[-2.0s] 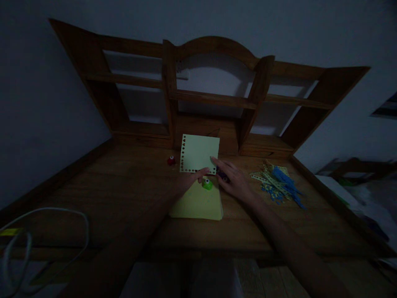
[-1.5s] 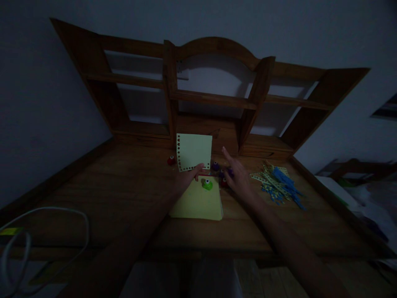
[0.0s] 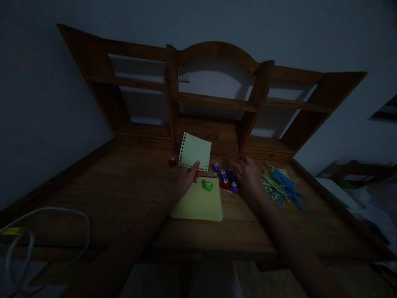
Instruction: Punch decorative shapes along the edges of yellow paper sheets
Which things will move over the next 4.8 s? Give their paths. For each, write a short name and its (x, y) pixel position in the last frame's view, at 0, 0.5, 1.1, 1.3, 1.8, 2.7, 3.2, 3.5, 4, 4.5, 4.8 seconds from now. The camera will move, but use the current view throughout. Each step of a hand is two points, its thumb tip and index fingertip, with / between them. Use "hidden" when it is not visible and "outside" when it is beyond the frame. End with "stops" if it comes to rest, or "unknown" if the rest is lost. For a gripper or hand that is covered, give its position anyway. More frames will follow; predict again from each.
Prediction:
pale yellow paper sheet with punched edges: (195, 152) (202, 152) (198, 153) (195, 153) (197, 152) (203, 152) (203, 152) (205, 152) (207, 153) (209, 155) (210, 156)
green craft punch: hidden hidden (240, 181) (239, 179) (240, 160) (222, 170) (221, 171) (220, 172) (216, 173) stops
left hand: (199, 162)/(198, 176) (203, 166)/(199, 177) (202, 166)/(197, 179) (201, 164)/(198, 177) (202, 164)/(201, 176) (207, 166)/(201, 181) (208, 168)/(204, 180) (209, 169)/(206, 178) (210, 171)/(208, 177) (210, 173)/(208, 181) (210, 174)/(207, 181)
right hand: (236, 166)/(234, 162) (229, 171)/(230, 169) (238, 171)/(242, 173) (239, 183)/(238, 181) (239, 160)/(240, 161) (220, 177)/(222, 169) (218, 178)/(224, 172) (218, 179)/(223, 172) (217, 180)/(220, 171) (219, 177)/(218, 172) (219, 177)/(218, 174)

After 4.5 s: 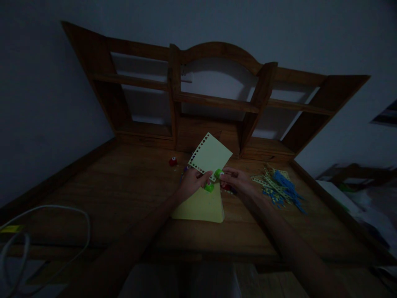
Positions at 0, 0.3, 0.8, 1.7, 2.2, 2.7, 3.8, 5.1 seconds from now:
left hand: (211, 173)/(209, 182) (211, 175)/(208, 182) (212, 175)/(209, 179) (212, 176)/(212, 169) (212, 175)/(210, 178) (208, 168)/(206, 177) (209, 169)/(207, 174) unknown

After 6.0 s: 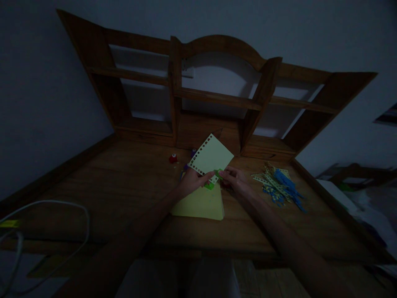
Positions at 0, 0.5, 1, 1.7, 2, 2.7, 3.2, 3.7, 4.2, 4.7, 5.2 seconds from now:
pale yellow paper sheet with punched edges: (211, 156) (210, 155) (201, 151) (200, 151) (200, 152) (203, 151) (206, 152) (205, 150) (205, 150) (217, 158) (221, 154)
green craft punch: (218, 173) (217, 172) (220, 174) (228, 170) (227, 169) (228, 163) (236, 157) hidden hidden hidden hidden
left hand: (214, 173)/(210, 173) (212, 171)/(209, 175) (208, 164)/(205, 172) (207, 163)/(205, 170) (207, 163)/(204, 171) (207, 165)/(202, 176) (208, 165)/(206, 173) (207, 165)/(206, 167) (207, 165)/(203, 178) (211, 165)/(205, 176) (211, 169)/(209, 173)
right hand: (220, 173)/(221, 175) (220, 172)/(219, 173) (223, 167)/(219, 172) (231, 160)/(223, 172) (232, 161)/(227, 167) (232, 162)/(230, 162) (238, 160)/(236, 154) (239, 164)/(239, 167) (238, 161)/(240, 156) (231, 166)/(231, 169) (234, 163)/(232, 166)

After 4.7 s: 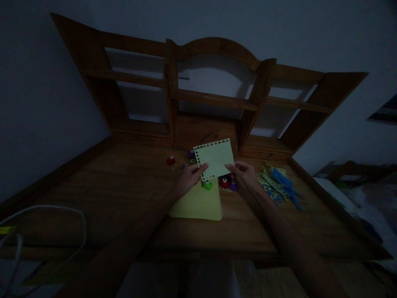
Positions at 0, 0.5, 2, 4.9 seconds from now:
pale yellow paper sheet with punched edges: (215, 159) (218, 155) (222, 152) (222, 153)
left hand: (208, 165)/(203, 177) (208, 170)/(207, 174) (199, 168)/(204, 161) (187, 160)/(185, 163)

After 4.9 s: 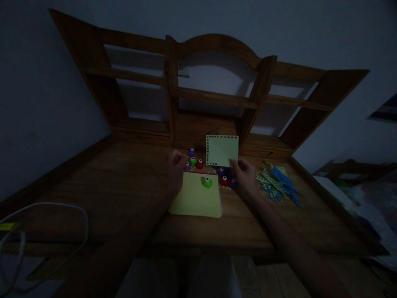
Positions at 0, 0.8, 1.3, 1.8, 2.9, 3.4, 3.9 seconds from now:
pale yellow paper sheet with punched edges: (222, 151) (222, 151) (221, 151) (218, 153) (215, 154) stops
left hand: (187, 159)/(185, 161) (187, 159)/(186, 160) (187, 159)/(186, 160) (190, 158)/(182, 153) (192, 163)/(194, 161) unknown

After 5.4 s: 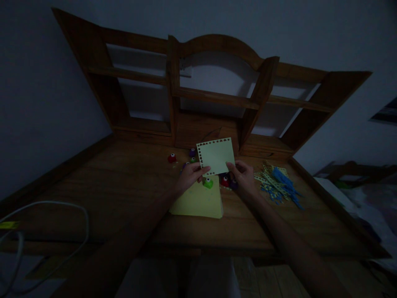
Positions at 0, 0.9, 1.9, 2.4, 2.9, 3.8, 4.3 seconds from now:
pale yellow paper sheet with punched edges: (216, 156) (216, 157) (220, 154) (219, 154) (218, 154) (183, 143) (187, 142)
left hand: (212, 169)/(208, 174) (211, 168)/(206, 174) (194, 174)/(195, 174) (195, 174)/(196, 174) (197, 160)/(201, 156) (192, 158)/(192, 162) (195, 159)/(195, 160)
right hand: (230, 164)/(230, 170) (230, 164)/(229, 169) (234, 161)/(232, 166) (233, 161)/(232, 167) (232, 162)/(231, 168) (228, 180)/(226, 162) unknown

